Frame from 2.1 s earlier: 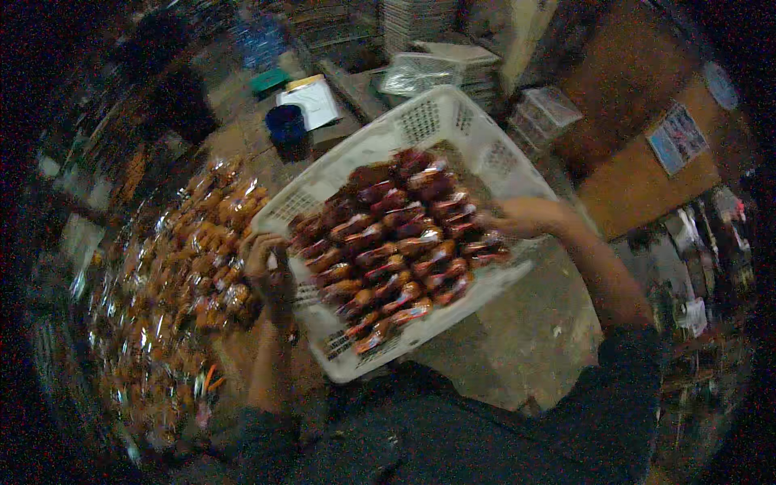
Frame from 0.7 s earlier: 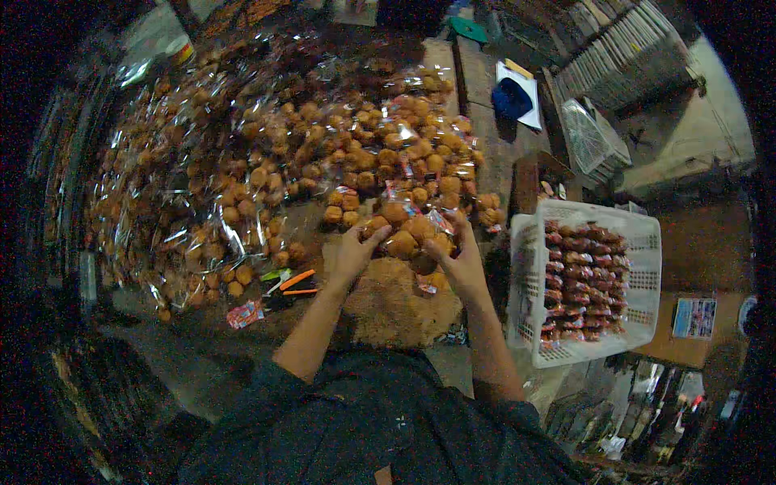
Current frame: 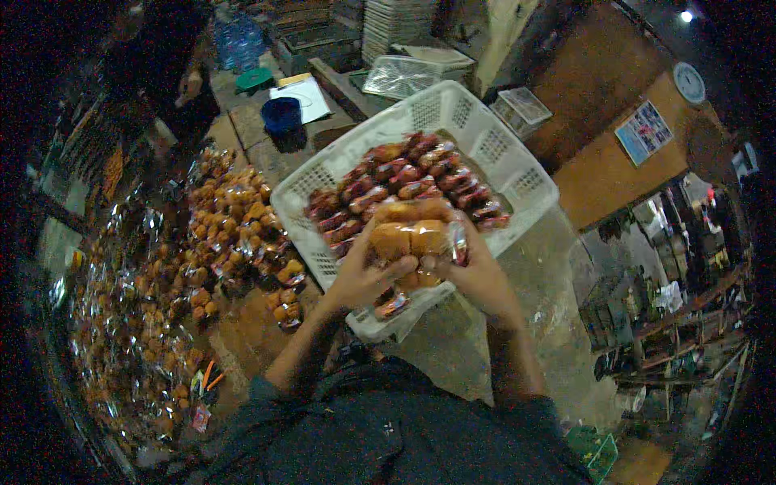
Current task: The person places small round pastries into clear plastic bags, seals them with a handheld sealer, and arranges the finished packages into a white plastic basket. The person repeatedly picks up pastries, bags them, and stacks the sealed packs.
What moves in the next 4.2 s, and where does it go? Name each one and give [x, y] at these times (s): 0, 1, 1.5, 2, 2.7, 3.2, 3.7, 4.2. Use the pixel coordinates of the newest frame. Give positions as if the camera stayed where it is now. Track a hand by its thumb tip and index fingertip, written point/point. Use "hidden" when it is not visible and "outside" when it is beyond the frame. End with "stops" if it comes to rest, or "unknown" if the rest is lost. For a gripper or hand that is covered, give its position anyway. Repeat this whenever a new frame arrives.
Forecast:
clear pack of round pastries: [285, 309] [285, 309] [285, 309] [295, 303] [323, 270] [511, 141] hidden hidden
clear pack of round pastries: [204, 306] [204, 306] [204, 306] [212, 299] [288, 285] hidden hidden hidden
left hand: [409, 258]/[390, 208] [216, 335]/[222, 315] [247, 291]/[244, 296] [218, 292]/[209, 308] [311, 275]/[302, 258] [457, 176]/[461, 152] [453, 182]/[460, 171] [383, 255]/[373, 241]
right hand: [424, 259]/[440, 204] [518, 197]/[526, 185] [301, 304]/[311, 293] [296, 310]/[312, 290] [320, 290]/[339, 234] [497, 155]/[519, 131] [471, 165]/[469, 147] [462, 152]/[461, 137]

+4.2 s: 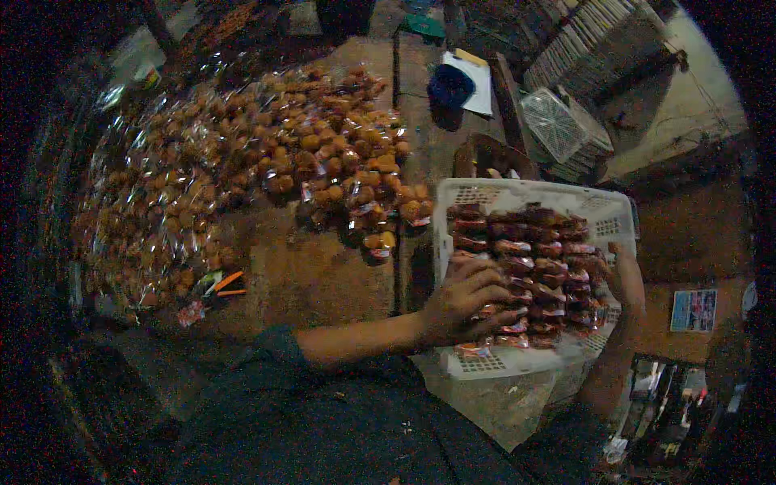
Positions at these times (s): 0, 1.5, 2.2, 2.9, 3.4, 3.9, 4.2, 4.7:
clear pack of round pastries: [380, 242] [366, 297] [600, 246] hidden hidden hidden hidden hidden
clear pack of round pastries: [366, 216] [329, 257] [559, 238] hidden hidden hidden hidden hidden
clear pack of round pastries: hidden hidden hidden hidden [282, 287] [282, 287] [282, 287] [271, 301]
left hand: [500, 308]/[499, 291] [329, 231]/[329, 222] [555, 237]/[553, 228] [344, 243]/[388, 230] [331, 233]/[323, 223] [331, 155]/[329, 126] [316, 209]/[315, 178] [280, 308]/[269, 283]
right hand: [594, 258]/[599, 244] [372, 308]/[379, 265] [602, 256]/[616, 242] [587, 210]/[597, 203] [351, 228]/[369, 210] [345, 135]/[365, 116] [331, 192]/[342, 167] [306, 286]/[317, 266]

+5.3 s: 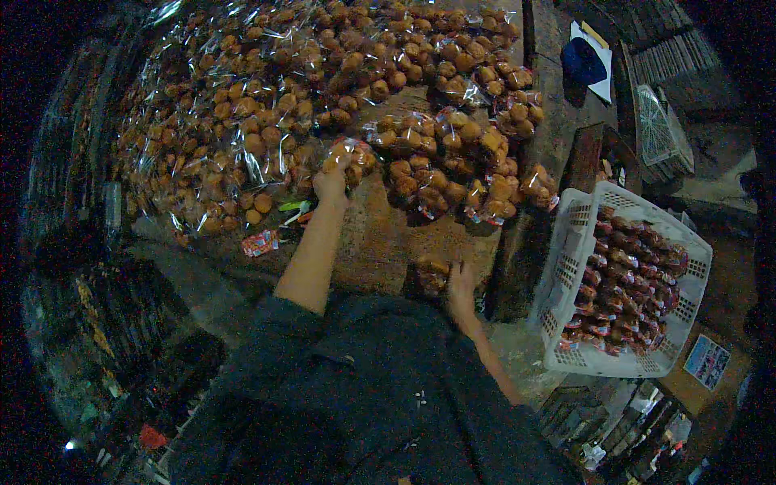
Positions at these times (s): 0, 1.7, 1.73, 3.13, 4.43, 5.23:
clear pack of round pastries: hidden [371, 172] [370, 173] [525, 228] [653, 321] hidden
clear pack of round pastries: hidden [426, 238] [426, 238] [578, 304] [633, 298] hidden
white plastic lattice basket lid: hidden hidden hidden hidden [596, 366] [507, 265]
left hand: [348, 159]/[340, 160] [351, 198]/[360, 163] [350, 203]/[357, 166] [478, 235]/[486, 188] [625, 289]/[641, 274] [355, 335]/[347, 321]
right hand: [443, 261]/[455, 243] [413, 258]/[429, 232] [414, 257]/[430, 231] [605, 319]/[606, 298] [637, 333]/[642, 325] [475, 270]/[475, 274]

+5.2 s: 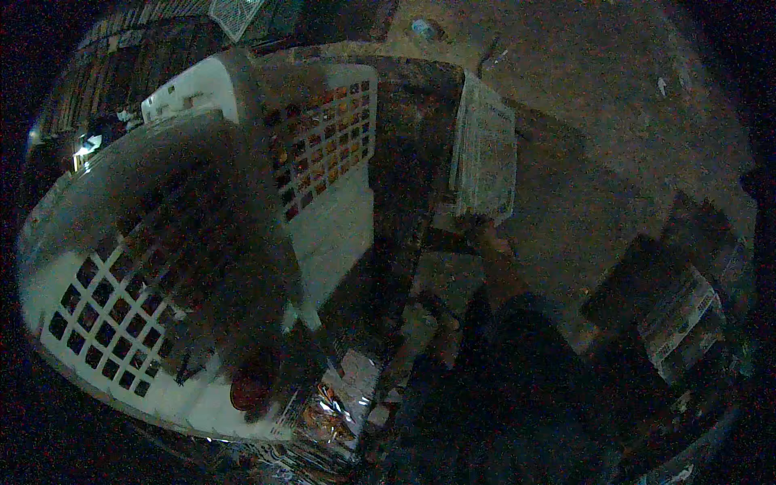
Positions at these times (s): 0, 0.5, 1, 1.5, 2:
white plastic lattice basket lid: [487, 152] [546, 192] hidden [181, 376] [181, 363]
left hand: [396, 426]/[389, 419] [396, 405]/[394, 402] [400, 370]/[400, 362] [305, 402]/[314, 395] [236, 346]/[250, 304]
right hand: [466, 220]/[479, 214] [544, 215]/[558, 215] outside [273, 399]/[247, 375] [281, 417]/[251, 387]

